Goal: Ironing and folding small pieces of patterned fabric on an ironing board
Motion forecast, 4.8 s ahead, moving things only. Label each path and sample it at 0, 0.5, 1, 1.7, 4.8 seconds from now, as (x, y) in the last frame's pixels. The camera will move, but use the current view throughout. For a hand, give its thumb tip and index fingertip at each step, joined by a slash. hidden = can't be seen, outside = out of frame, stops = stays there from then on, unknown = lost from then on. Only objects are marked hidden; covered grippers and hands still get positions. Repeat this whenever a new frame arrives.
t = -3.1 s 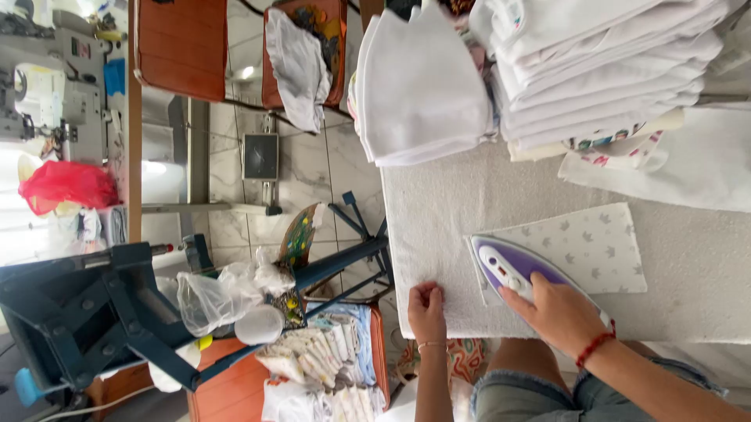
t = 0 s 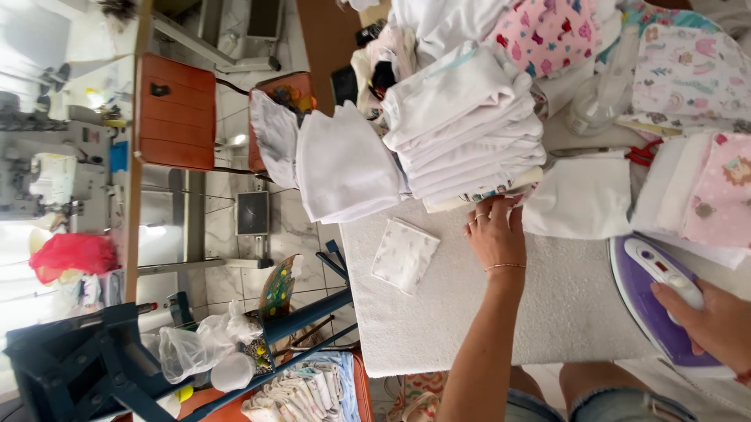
purple and white iron: (667, 299) (638, 309) (610, 318) (485, 350) hidden
white cloth with colorful animal print: (516, 196) (506, 237) (497, 275) stops
left hand: (516, 206)/(510, 204) (541, 223)/(539, 222) (461, 377)/(460, 371) (411, 339)/(410, 340) unknown

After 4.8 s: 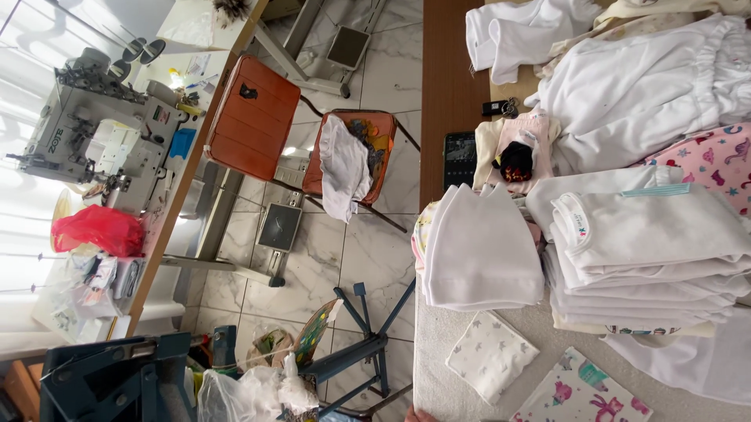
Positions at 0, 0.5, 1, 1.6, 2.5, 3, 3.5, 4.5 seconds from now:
white cloth with colorful animal print: (583, 394) (583, 394) (583, 394) (583, 394) (583, 394) outside (478, 413) (479, 360)
plain white cloth: (692, 361) (692, 361) (692, 361) (692, 361) (692, 361) (692, 361) (692, 361) (685, 412)

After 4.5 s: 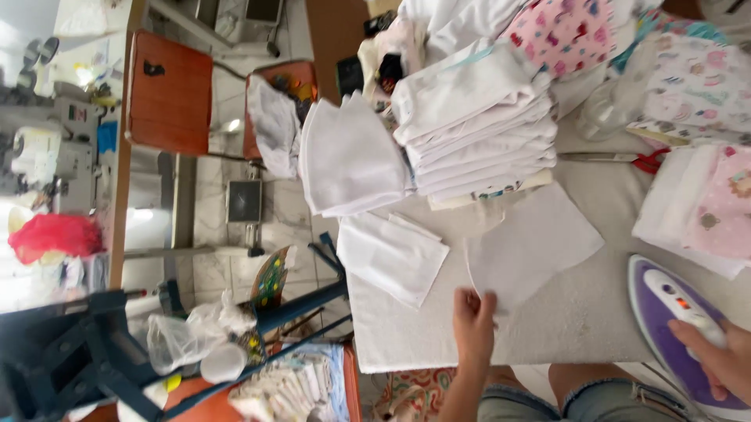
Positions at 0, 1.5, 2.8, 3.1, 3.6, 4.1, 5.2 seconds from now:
purple and white iron: (683, 328) (515, 268) (500, 295) (475, 338) (454, 336) (547, 310) (628, 287)
plain white cloth: (530, 246) (482, 311) (482, 311) (482, 311) (482, 311) (482, 311) (472, 303)
left hand: (488, 295)/(480, 303) (402, 377)/(407, 375) (427, 401)/(430, 397) (429, 395)/(433, 390) (417, 377)/(419, 372) (450, 345)/(447, 335) (408, 319)/(413, 303)
right hand: (674, 319)/(682, 346) (510, 265)/(543, 282) (490, 293)/(523, 302) (480, 350)/(509, 342) (442, 333)/(473, 346) (532, 281)/(563, 338) (532, 277)/(533, 267)

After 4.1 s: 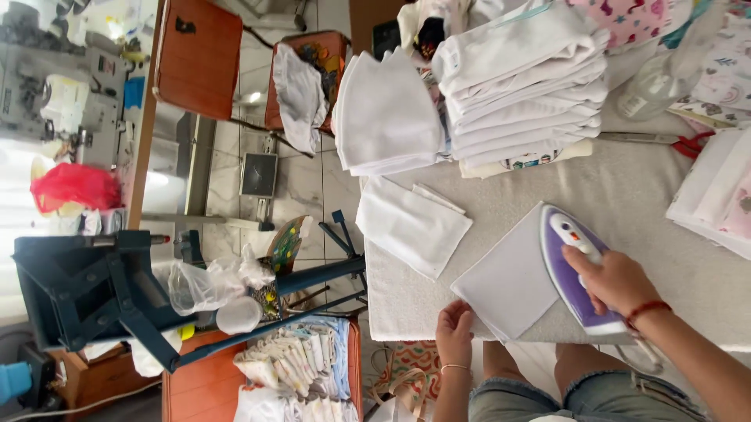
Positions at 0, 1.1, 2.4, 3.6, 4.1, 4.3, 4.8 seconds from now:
purple and white iron: (581, 270) (673, 258) stops
white cloth with grey crowns: (440, 197) (440, 197) (440, 197) (441, 220) (502, 275) (497, 275) (493, 272)
white cloth with colorful animal print: (412, 226) (412, 226) (485, 265) (480, 226) (480, 226) (483, 242) (482, 248)
plain white cloth: (510, 281) (496, 269) hidden hidden hidden hidden hidden
left hand: (466, 312)/(463, 303) (428, 282)/(434, 267) (449, 299)/(432, 281) (427, 247)/(427, 239) (457, 308)/(447, 300) (448, 307)/(449, 307) (460, 317)/(437, 282)
right hand: (564, 247)/(590, 303) (559, 249)/(560, 241) (544, 280)/(541, 264) (526, 263)/(513, 257) (547, 257)/(545, 251) (540, 248)/(542, 246) (539, 245)/(544, 231)

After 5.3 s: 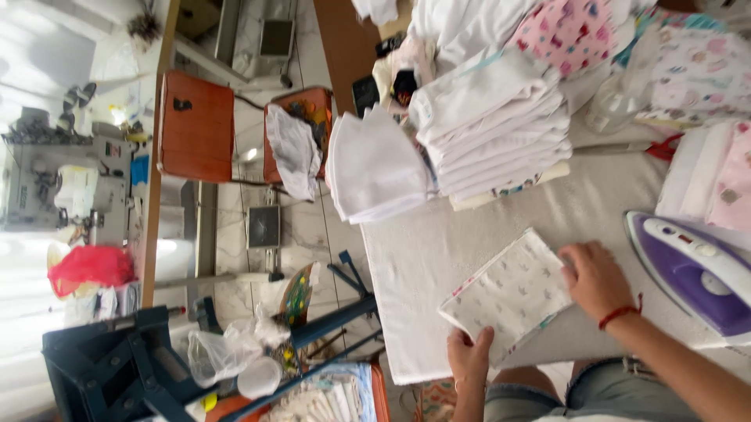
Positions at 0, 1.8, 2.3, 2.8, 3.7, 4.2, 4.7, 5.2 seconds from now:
purple and white iron: (692, 270) (692, 270) (692, 270) (692, 270) (688, 264) outside (579, 295) (555, 311)
white cloth with grey crowns: (510, 295) (709, 194) stops
pink seahorse print cloth: (563, 35) outside outside (526, 285) (443, 261) (591, 299) (523, 326) (523, 326)
right hand: (561, 275)/(562, 258) (590, 6)/(605, 3) outside/(696, 4) (575, 270)/(555, 240) (672, 276)/(675, 234) outside (570, 321)/(550, 289) (544, 348)/(521, 318)

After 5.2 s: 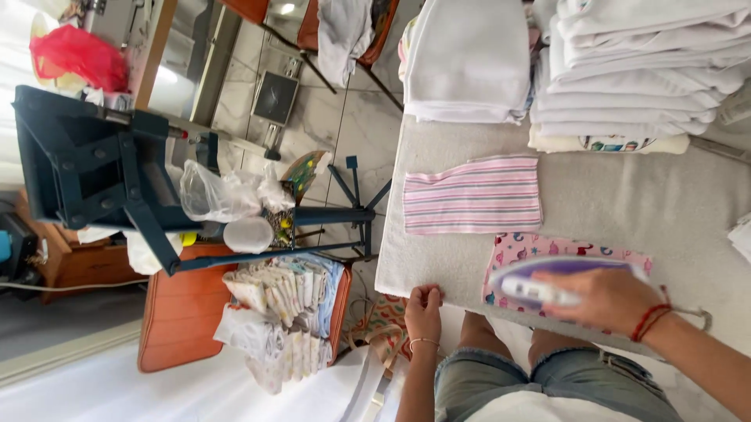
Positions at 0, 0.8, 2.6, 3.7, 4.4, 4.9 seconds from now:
purple and white iron: (563, 285) (643, 293) (725, 325) (717, 334) (715, 325) (557, 292)
pink seahorse print cloth: (566, 270) (566, 270) (694, 216) (633, 212) stops
pink striped cloth: (472, 196) (472, 196) (472, 196) (468, 194) (532, 289) (523, 294)
left hand: (434, 292)/(439, 292) (440, 289)/(445, 288) (669, 206)/(664, 192) (494, 219)/(494, 213) (572, 361)/(588, 312) (425, 279)/(422, 276)
right hand: (548, 312)/(536, 278) (638, 304)/(642, 264) (735, 324)/outside (724, 327)/(749, 306) (721, 313)/(741, 293) (537, 302)/(533, 269)

